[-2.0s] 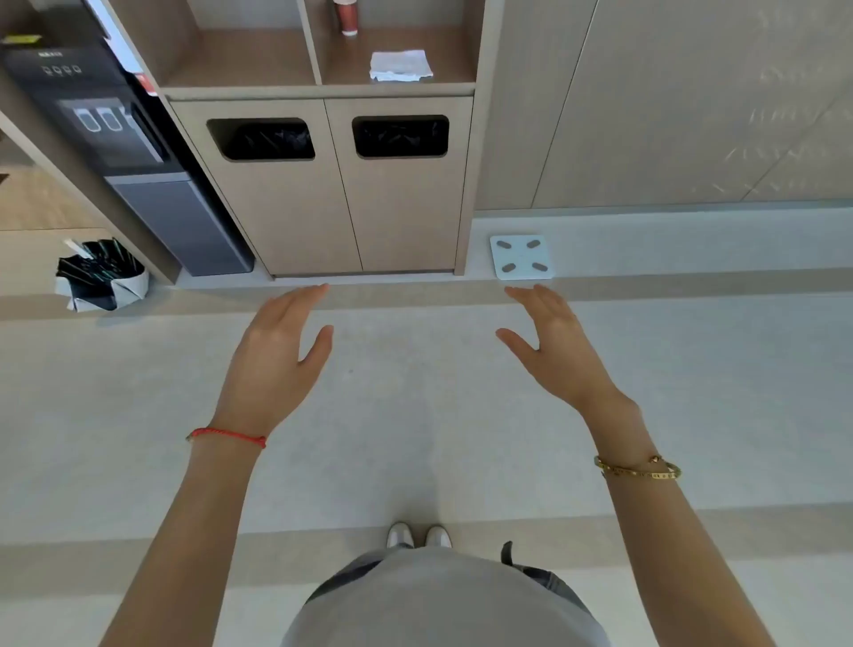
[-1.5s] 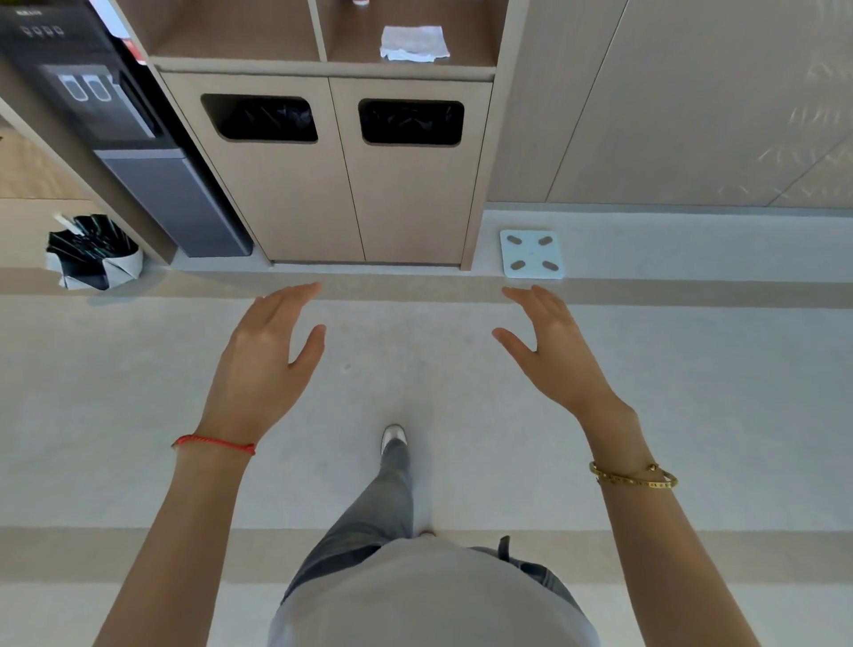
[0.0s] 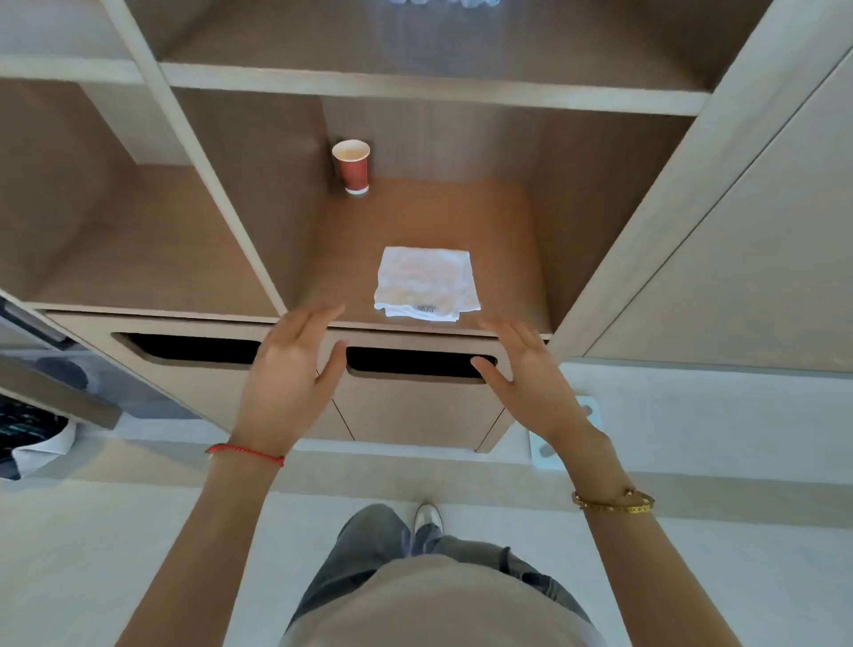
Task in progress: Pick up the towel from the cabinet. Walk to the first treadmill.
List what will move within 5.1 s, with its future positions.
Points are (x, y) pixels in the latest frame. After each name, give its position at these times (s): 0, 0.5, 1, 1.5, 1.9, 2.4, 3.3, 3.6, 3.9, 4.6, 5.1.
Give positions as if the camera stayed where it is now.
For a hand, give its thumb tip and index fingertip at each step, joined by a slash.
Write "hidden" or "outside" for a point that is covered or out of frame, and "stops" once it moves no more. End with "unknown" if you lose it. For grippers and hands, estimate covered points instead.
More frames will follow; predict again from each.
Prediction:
white folded towel: (426, 283) (426, 283) (421, 282) (415, 289) (452, 298) (529, 371) outside outside outside hidden hidden
left hand: (335, 346)/(337, 311) (357, 294)/(355, 271) (358, 305)/(357, 286) (357, 303)/(359, 285) (368, 296)/(375, 282) (435, 326)/(449, 318) outside outside outside unknown
right hand: (477, 356)/(478, 321) (442, 282)/(455, 250) (417, 285)/(453, 249) (423, 292)/(443, 275) (456, 307)/(483, 297) (529, 386)/(563, 381) outside outside outside unknown

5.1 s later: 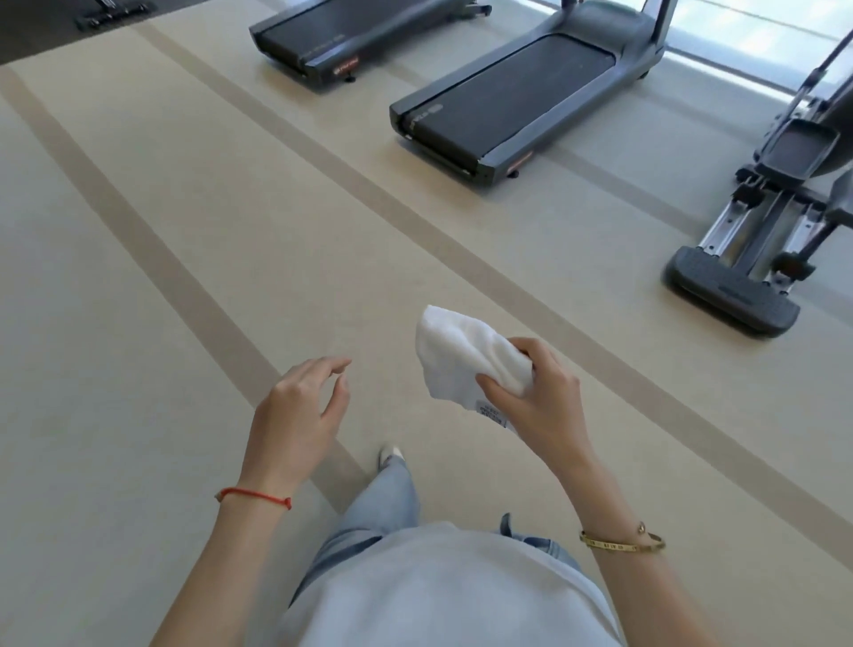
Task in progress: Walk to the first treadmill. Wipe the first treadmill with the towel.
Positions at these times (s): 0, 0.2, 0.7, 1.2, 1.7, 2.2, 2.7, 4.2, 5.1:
white folded towel: (469, 360) (453, 281) (466, 127) (551, 57) (635, 24) outside outside outside outside
left hand: (339, 382)/(346, 367) (345, 289)/(350, 281) (388, 113)/(395, 109) (487, 44)/(491, 45) (575, 8)/(578, 10) outside outside outside outside
right hand: (483, 380)/(500, 353) (464, 295)/(479, 275) (472, 138)/(487, 126) (552, 64)/(569, 57) (636, 31)/(651, 25) outside outside outside outside

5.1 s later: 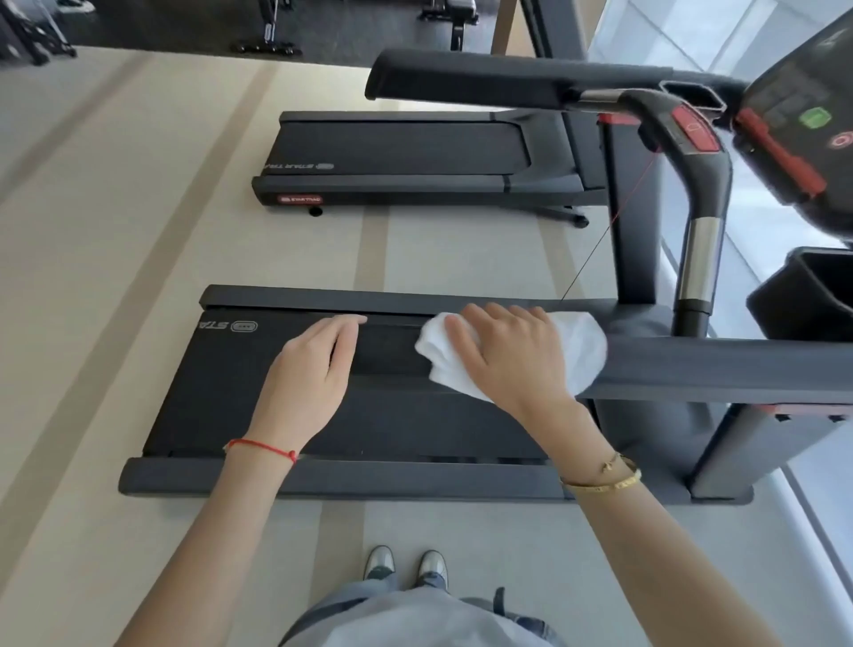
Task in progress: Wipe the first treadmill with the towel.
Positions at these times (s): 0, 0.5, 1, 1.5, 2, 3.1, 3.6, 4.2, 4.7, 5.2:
white folded towel: (512, 352) (442, 352) (479, 352) (503, 349) (522, 357) (531, 355) (539, 359) (556, 363) (637, 364) (734, 363)
left hand: (346, 324)/(365, 320) (336, 336)/(358, 323) (362, 336)/(366, 314) (386, 323)/(395, 332) (383, 319)/(393, 331) (381, 319)/(393, 330) (381, 320)/(393, 329) (385, 323)/(394, 332) (508, 326)/(510, 333) (620, 323)/(605, 349)
right hand: (465, 314)/(483, 343) (392, 313)/(415, 334) (429, 313)/(448, 325) (473, 312)/(485, 345) (482, 337)/(485, 333) (500, 322)/(516, 345) (501, 348)/(503, 327) (519, 338)/(526, 323) (613, 337)/(604, 325) (713, 331)/(694, 334)

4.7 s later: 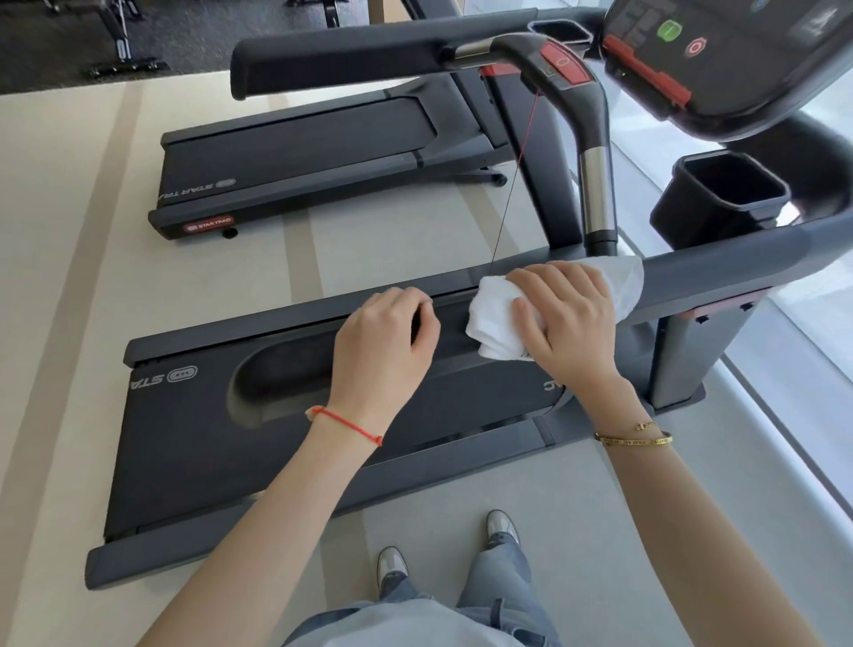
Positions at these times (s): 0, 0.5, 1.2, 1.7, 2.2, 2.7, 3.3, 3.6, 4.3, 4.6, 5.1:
white folded towel: (553, 307) (640, 281) (602, 288) (567, 298) (577, 295) (585, 293) (666, 276) (666, 283) (777, 259) (793, 251) (788, 251)
left hand: (419, 304)/(426, 310) (529, 271)/(523, 300) (478, 283)/(472, 308) (438, 291)/(437, 313) (434, 291)/(438, 315) (440, 291)/(441, 316) (528, 280)/(526, 288) (591, 267)/(578, 283) (685, 245)/(673, 257) (690, 236)/(678, 273) (677, 239)/(649, 273)
right hand: (524, 287)/(515, 277) (614, 256)/(601, 263) (563, 270)/(560, 281) (521, 299)/(521, 290) (529, 287)/(532, 289) (545, 312)/(538, 282) (629, 269)/(633, 255) (623, 279)/(620, 262) (755, 245)/(734, 232) (765, 244)/(744, 230) (766, 252)/(739, 232)

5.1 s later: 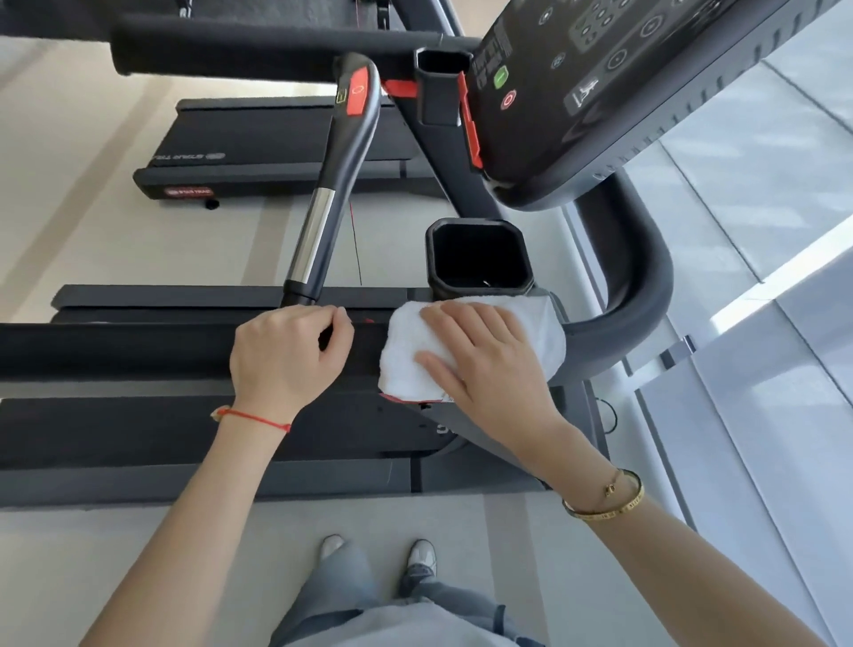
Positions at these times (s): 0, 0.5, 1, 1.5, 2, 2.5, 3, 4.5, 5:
white folded towel: (471, 348) (443, 346) (340, 345) (183, 342) (134, 342) (138, 341) (166, 338) (230, 347) (221, 347)
left hand: (331, 304)/(329, 335) (331, 307)/(329, 338) (202, 310)/(213, 317) (40, 304)/(62, 318) outside/(19, 326) outside/(24, 326) outside/(20, 327) (76, 304)/(89, 340) (80, 301)/(74, 343)
right hand: (425, 343)/(434, 313) (390, 340)/(406, 316) (271, 339)/(296, 315) (94, 317)/(150, 317) (45, 311)/(120, 322) (67, 299)/(133, 330) (95, 344)/(148, 312) (174, 344)/(210, 310) (166, 336)/(202, 312)

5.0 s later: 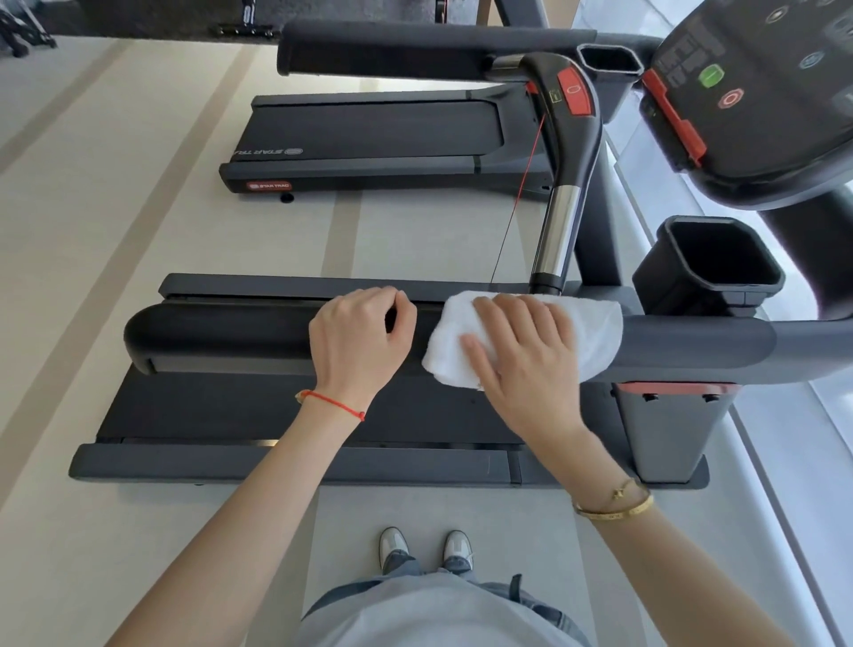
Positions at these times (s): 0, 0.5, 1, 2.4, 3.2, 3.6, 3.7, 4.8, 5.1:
white folded towel: (521, 339) (516, 336) (349, 326) (334, 325) (507, 338) (643, 346) (666, 348) (783, 336) (845, 264)
left hand: (392, 293)/(385, 331) (357, 303)/(361, 315) (205, 301)/(213, 299) (199, 297)/(216, 306) (417, 302)/(418, 314) (517, 310)/(515, 318) (541, 310)/(538, 319) (666, 303)/(649, 313) (685, 251)/(664, 239)
right hand: (476, 327)/(490, 306) (456, 321)/(470, 310) (275, 316)/(311, 301) (300, 283)/(329, 316) (458, 332)/(487, 302) (602, 336)/(619, 309) (627, 335)/(641, 310) (799, 324)/(801, 320) outside

